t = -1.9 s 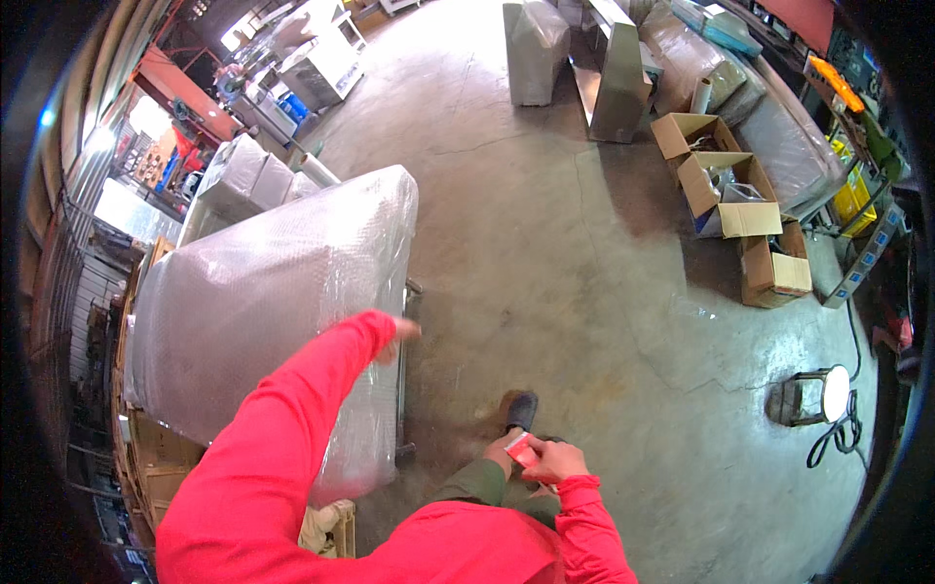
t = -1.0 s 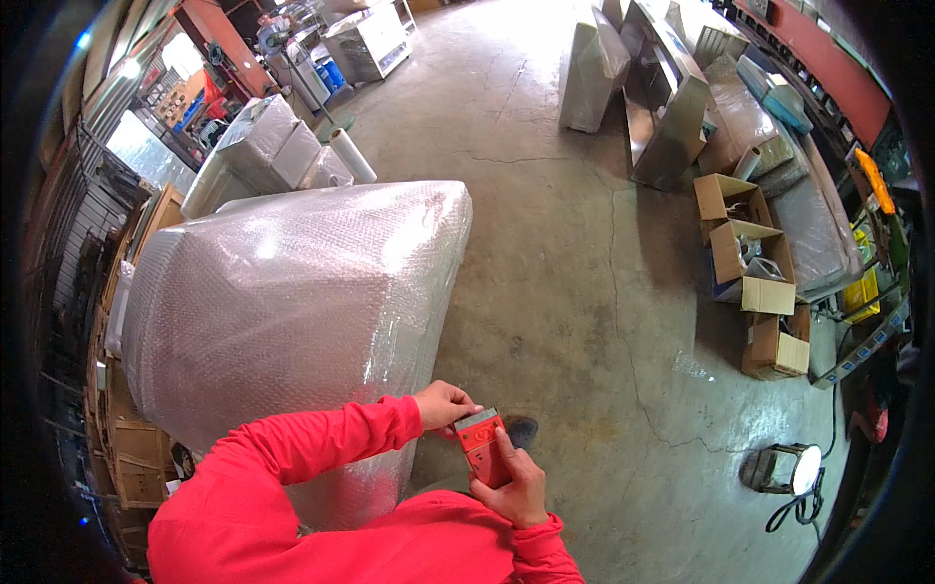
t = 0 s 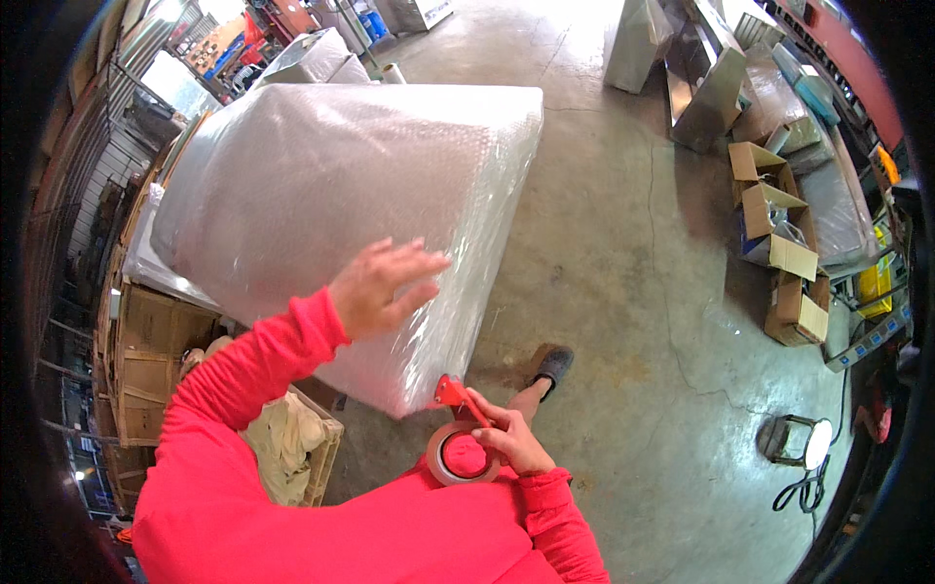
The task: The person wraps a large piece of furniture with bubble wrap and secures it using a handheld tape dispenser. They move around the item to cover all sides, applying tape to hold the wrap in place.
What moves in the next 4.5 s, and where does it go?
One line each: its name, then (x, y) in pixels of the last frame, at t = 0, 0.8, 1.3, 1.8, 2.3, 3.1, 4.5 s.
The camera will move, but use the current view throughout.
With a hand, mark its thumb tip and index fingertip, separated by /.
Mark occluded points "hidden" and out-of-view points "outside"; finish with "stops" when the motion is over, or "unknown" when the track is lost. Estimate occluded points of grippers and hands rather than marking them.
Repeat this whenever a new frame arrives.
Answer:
red handheld tape dispenser: (462, 431) (378, 454) (351, 449) (542, 527) (592, 490) (622, 479) hidden
left hand: (435, 295)/(447, 265) (428, 483)/(430, 460) (424, 406)/(424, 376) (422, 472)/(437, 441) (437, 412)/(449, 390) (459, 378)/(464, 353) (551, 104)/(557, 119)
right hand: (472, 432)/(465, 388) (396, 450)/(401, 436) (332, 444)/(341, 425) (535, 526)/(571, 512) (581, 498)/(621, 479) (613, 482)/(646, 467) (654, 98)/(647, 81)

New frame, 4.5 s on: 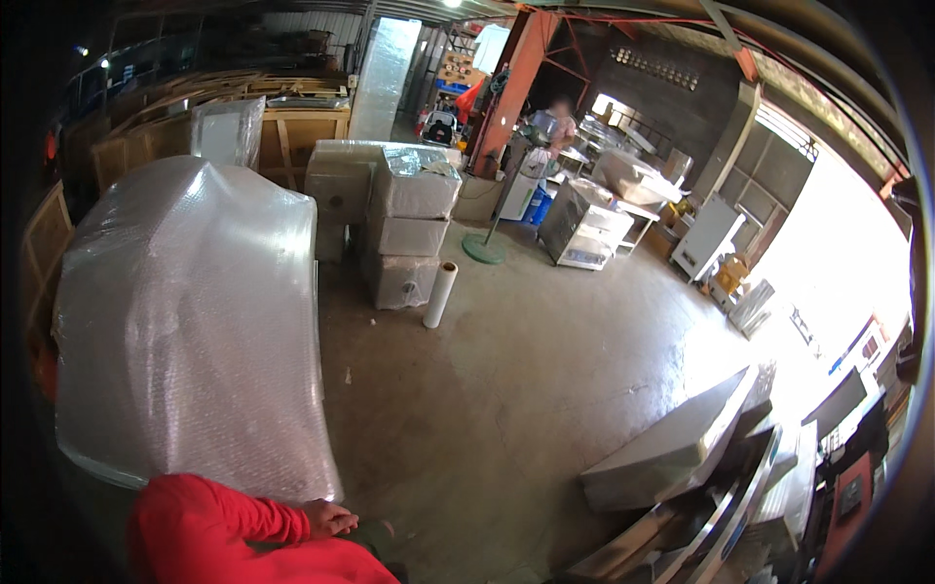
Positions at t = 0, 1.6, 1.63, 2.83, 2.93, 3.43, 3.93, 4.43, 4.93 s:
large bubble-wrapped metal furniture piece: (193, 333) (193, 333) (193, 333) (193, 333) (193, 333) (162, 336) (159, 312) (192, 301) (267, 246)
left hand: (354, 520)/(352, 528) (361, 366)/(372, 372) (359, 360)/(370, 366) (382, 424)/(384, 427) (384, 464)/(384, 471) (344, 559)/(357, 583) (376, 580)/(356, 583) (363, 572)/(332, 575) outside
right hand: outside (421, 185)/(420, 169) (417, 184)/(417, 168) (305, 221)/(304, 216) (304, 228)/(300, 222) (319, 219)/(313, 211) (312, 213)/(312, 210) (311, 209)/(304, 219) (341, 109)/(329, 111)

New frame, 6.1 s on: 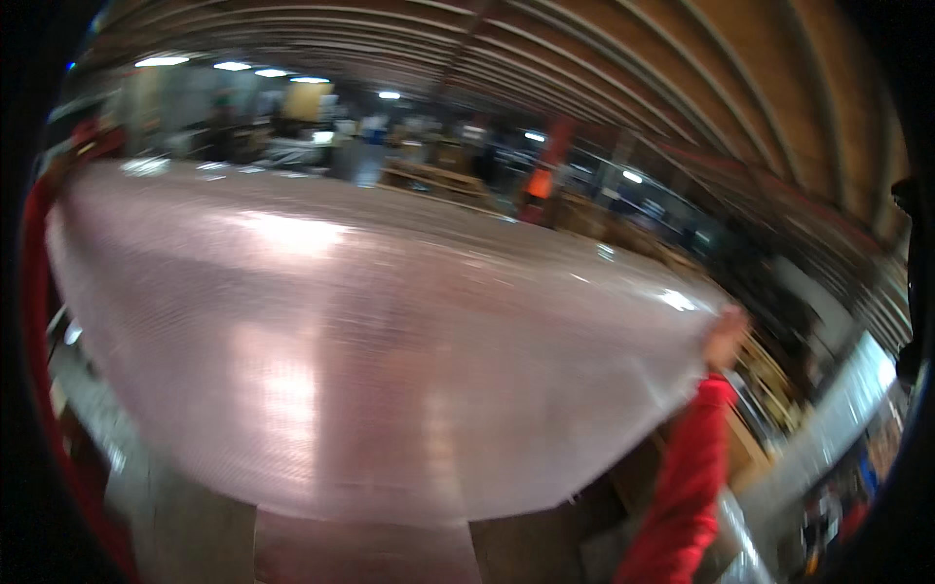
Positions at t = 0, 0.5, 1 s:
right hand: (696, 329)/(718, 311) outside outside

